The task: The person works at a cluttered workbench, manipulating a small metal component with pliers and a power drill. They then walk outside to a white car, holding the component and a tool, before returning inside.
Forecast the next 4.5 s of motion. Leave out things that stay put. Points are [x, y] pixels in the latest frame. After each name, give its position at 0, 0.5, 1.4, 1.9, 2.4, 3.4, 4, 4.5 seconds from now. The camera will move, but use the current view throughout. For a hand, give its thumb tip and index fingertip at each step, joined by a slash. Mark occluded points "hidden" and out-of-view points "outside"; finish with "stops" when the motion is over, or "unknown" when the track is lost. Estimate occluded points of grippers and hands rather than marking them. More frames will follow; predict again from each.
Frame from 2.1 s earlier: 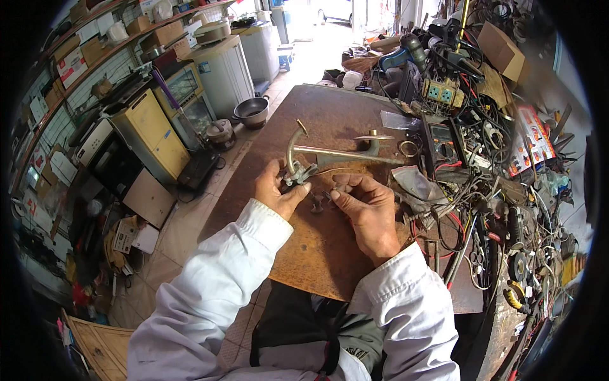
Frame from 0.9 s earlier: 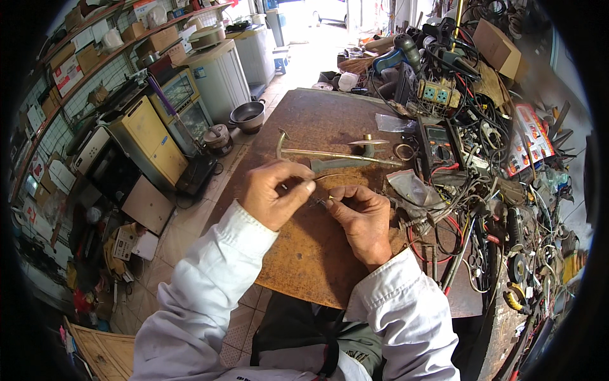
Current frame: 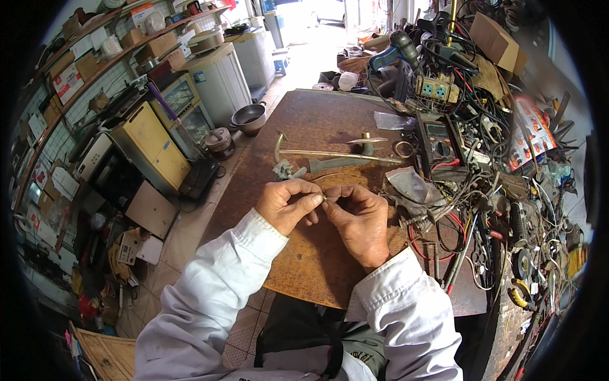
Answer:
left hand: [317, 197]/[321, 195] [319, 202]/[320, 196] [317, 199]/[318, 189] [316, 197]/[317, 190] [316, 196]/[317, 189] [262, 161]/[258, 152] [275, 169]/[273, 160] [275, 171]/[275, 159]
right hand: [325, 203]/[327, 198] [327, 200]/[325, 198] [326, 200]/[327, 198] [325, 200]/[325, 197] [325, 201]/[325, 198] [343, 199]/[346, 198] [346, 199]/[346, 194] [347, 199]/[346, 193]

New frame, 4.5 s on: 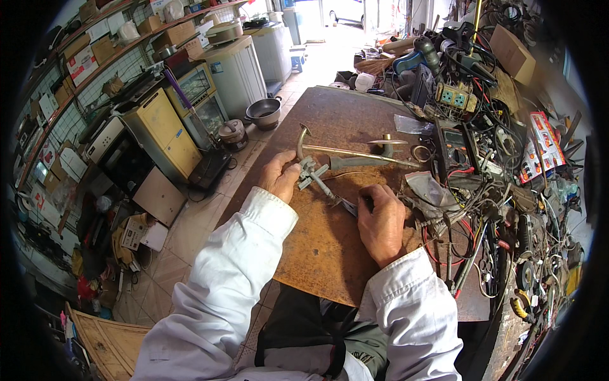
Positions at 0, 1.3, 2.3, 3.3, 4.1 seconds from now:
gas valve assembly with brass pipe: [310, 170] [317, 166] [320, 176] [289, 158] [254, 156]
left hand: [296, 166]/[295, 153] [303, 173]/[303, 144] [315, 183]/[318, 153] [275, 170]/[262, 129] [256, 148]/[239, 123]
right hand: [365, 198]/[365, 192] [355, 202]/[358, 197] outside/[294, 371] [423, 341]/[435, 325] unknown

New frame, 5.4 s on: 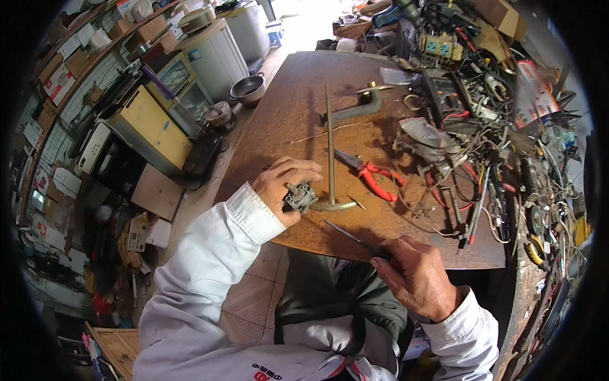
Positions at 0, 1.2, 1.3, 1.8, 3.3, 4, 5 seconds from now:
gas valve assembly with brass pipe: [303, 197] [309, 200] [309, 200] [311, 210] [318, 223] [319, 221] [313, 222]
red-handled screwdriver: [373, 251] [350, 247] [350, 247] [350, 261] [353, 267] [364, 271] [422, 242]
left hand: [296, 205]/[319, 171] [313, 197]/[317, 175] [313, 197]/[317, 175] [317, 204]/[318, 189] [322, 214]/[318, 220] [311, 231]/[314, 186] [248, 236]/[240, 205]
right hand: [380, 264]/[386, 250] [358, 259]/[364, 245] [358, 260]/[363, 246] [353, 274]/[360, 262] [352, 287]/[364, 287] [360, 278]/[368, 274] [425, 260]/[432, 236]

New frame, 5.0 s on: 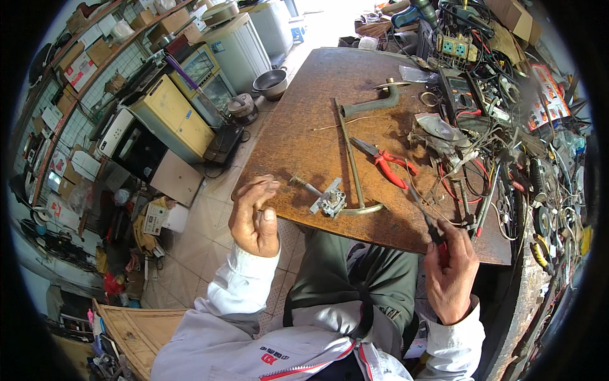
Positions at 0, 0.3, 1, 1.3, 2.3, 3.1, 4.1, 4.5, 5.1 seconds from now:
gas valve assembly with brass pipe: [331, 201] [331, 201] [333, 200] [333, 200] [338, 203] [316, 196] [328, 197] [327, 202] [323, 199]
red-handled screwdriver: [431, 225] [430, 200] [421, 200] [421, 202] [424, 184] [411, 173] [416, 185] stops
left hand: [270, 210]/[264, 182] [311, 224]/[286, 185] [343, 222]/[329, 171] [341, 217]/[332, 173] [348, 214]/[339, 182] [320, 205]/[316, 174] [332, 205]/[325, 176] [334, 211]/[329, 181] [342, 201]/[329, 175]
right hand: [434, 247]/[442, 224] [430, 218]/[442, 202] [422, 216]/[434, 202] [423, 218]/[433, 203] [424, 194]/[433, 190] [403, 196]/[411, 183] [453, 296]/[466, 291] [456, 297]/[469, 294] [458, 298]/[468, 298]

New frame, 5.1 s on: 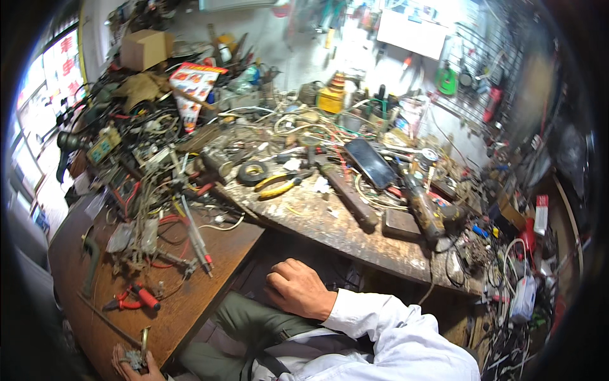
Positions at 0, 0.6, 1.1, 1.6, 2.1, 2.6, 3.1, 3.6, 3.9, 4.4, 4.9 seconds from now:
gas valve assembly with brass pipe: [136, 359] [133, 357] [148, 354] [143, 361] [146, 363] [143, 359] [145, 350] [148, 362] stops
yellow and black cordless drill: [422, 211] [422, 211] [422, 211] [422, 211] [422, 211] [427, 211] [451, 202] [344, 278] [228, 347] [232, 357] [245, 378]
black smartphone: [370, 163] [369, 163] [374, 149] [357, 127] [351, 137] [351, 137] hidden hidden hidden hidden hidden
left hand: [144, 346]/[121, 344] [144, 351]/[119, 346] [155, 354]/[126, 347] [151, 361]/[123, 351] [153, 360]/[125, 351] [151, 359]/[124, 349] [152, 352]/[125, 345] [157, 365]/[130, 357] [134, 366]/[129, 361] [128, 360]/[135, 358] [127, 362]/[138, 362]
right hand: [272, 290]/[275, 282] [400, 191]/[412, 181] [385, 169]/[391, 139] [354, 147]/[371, 132] [438, 170]/[438, 163] [447, 224]/[440, 196] [452, 197]/[454, 179] [362, 276]/[339, 250] [268, 346]/[263, 339] [258, 367]/[254, 366] [301, 340]/[292, 358]

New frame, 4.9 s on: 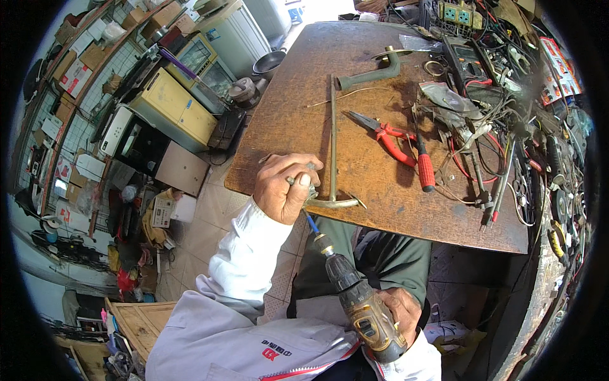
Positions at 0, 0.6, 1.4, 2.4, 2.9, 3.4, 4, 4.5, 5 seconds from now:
gas valve assembly with brass pipe: [309, 189] [308, 191] [305, 191] [305, 190] [313, 163] [291, 155] stops
yellow and black cordless drill: [365, 311] [380, 306] [379, 305] [383, 301] [409, 269] [408, 263] [398, 267] [397, 259] [392, 254]
left hand: [308, 175]/[309, 181] [308, 175]/[308, 184] [306, 174]/[304, 183] [309, 176]/[305, 181] [313, 157]/[312, 153] [338, 271]/[353, 276] [362, 296]/[363, 273] [353, 267]/[374, 264] [307, 237]/[326, 234]
right hand: [412, 333]/[394, 335] [423, 302]/[382, 317] [425, 312]/[395, 334] [422, 299]/[413, 329] [383, 297]/[381, 274] [376, 294]/[381, 262] [356, 295]/[357, 277] [364, 283]/[368, 261] [364, 278]/[368, 254]

